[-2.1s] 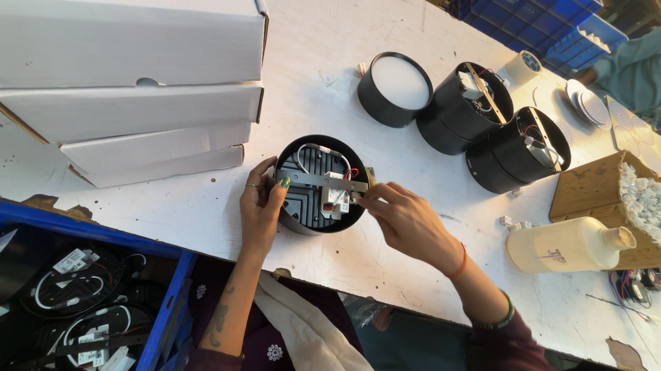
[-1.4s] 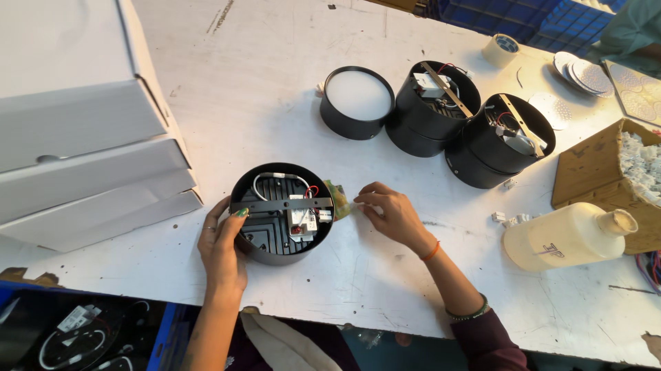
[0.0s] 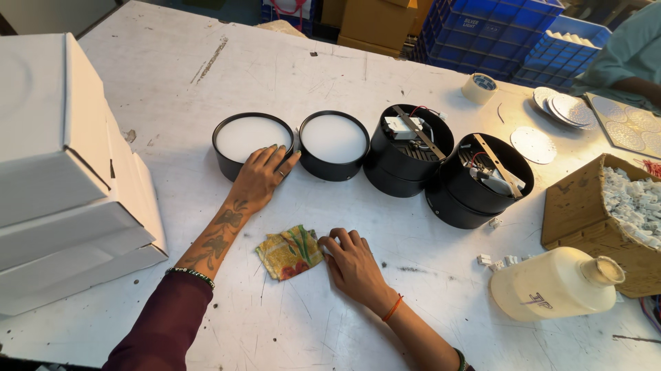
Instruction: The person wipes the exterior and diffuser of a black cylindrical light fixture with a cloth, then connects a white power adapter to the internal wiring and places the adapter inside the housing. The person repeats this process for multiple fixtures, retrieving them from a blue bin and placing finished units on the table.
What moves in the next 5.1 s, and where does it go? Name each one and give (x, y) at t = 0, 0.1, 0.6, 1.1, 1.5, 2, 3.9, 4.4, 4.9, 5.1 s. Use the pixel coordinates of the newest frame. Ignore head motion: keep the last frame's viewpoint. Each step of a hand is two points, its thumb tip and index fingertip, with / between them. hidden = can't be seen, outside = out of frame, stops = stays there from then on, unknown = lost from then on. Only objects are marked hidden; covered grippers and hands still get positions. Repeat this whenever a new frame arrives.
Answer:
short black round light fixture: (253, 147) (255, 146) (258, 145) (262, 126) stops
left hand: (274, 170)/(300, 152) (275, 171)/(301, 152) (262, 157)/(230, 121) (271, 132)/(229, 120) (241, 178)/(231, 168) (251, 224)/(250, 215) outside outside outside outside
right hand: (327, 257)/(319, 243) (327, 256)/(319, 242) (326, 254)/(318, 243) (326, 256)/(319, 244) (323, 262)/(315, 248) (355, 273)/(354, 259) unknown

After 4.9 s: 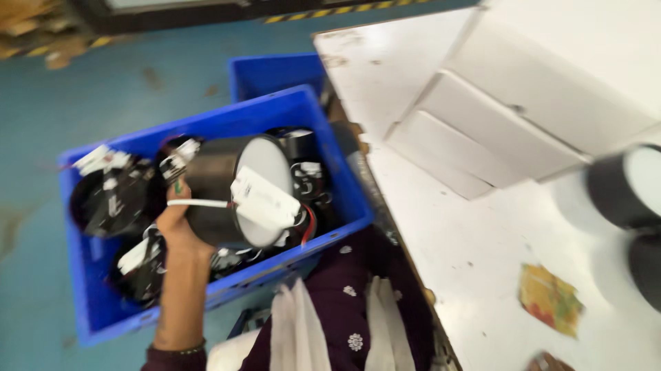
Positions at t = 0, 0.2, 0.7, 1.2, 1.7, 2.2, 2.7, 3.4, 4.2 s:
black cylindrical light fixture with white diffuser: (238, 192) (353, 224) (492, 345) (504, 342) (504, 343) (504, 343) (505, 344) (517, 366) (515, 323)
white power adapter with red and black wires: (265, 200) (340, 228) (484, 335) (491, 327) (433, 251) (435, 241) stops
yellow patterned cloth: (549, 299) (549, 299) (549, 299) (549, 299) (549, 299) (532, 289) (655, 368) outside (489, 345)
left hand: (187, 187)/(206, 170) (284, 184)/(320, 182) (452, 286)/(466, 282) (459, 345)/(502, 302) (440, 276)/(437, 239) (447, 280)/(451, 252) (473, 321)/(449, 268) (501, 297)/(493, 288) (489, 298)/(501, 265)

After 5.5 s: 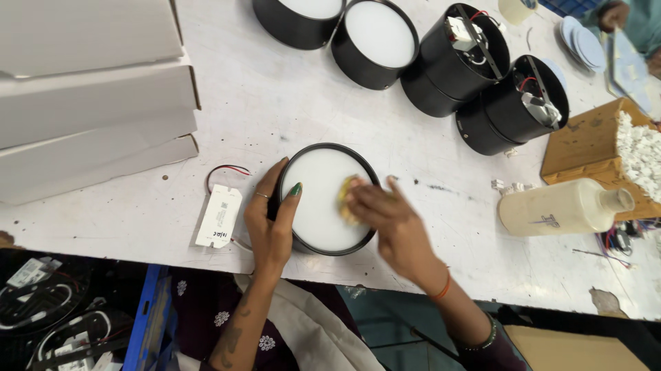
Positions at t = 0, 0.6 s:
yellow patterned cloth: (351, 200) (301, 198)
right hand: (383, 225)/(339, 208) (343, 211)/(299, 195)

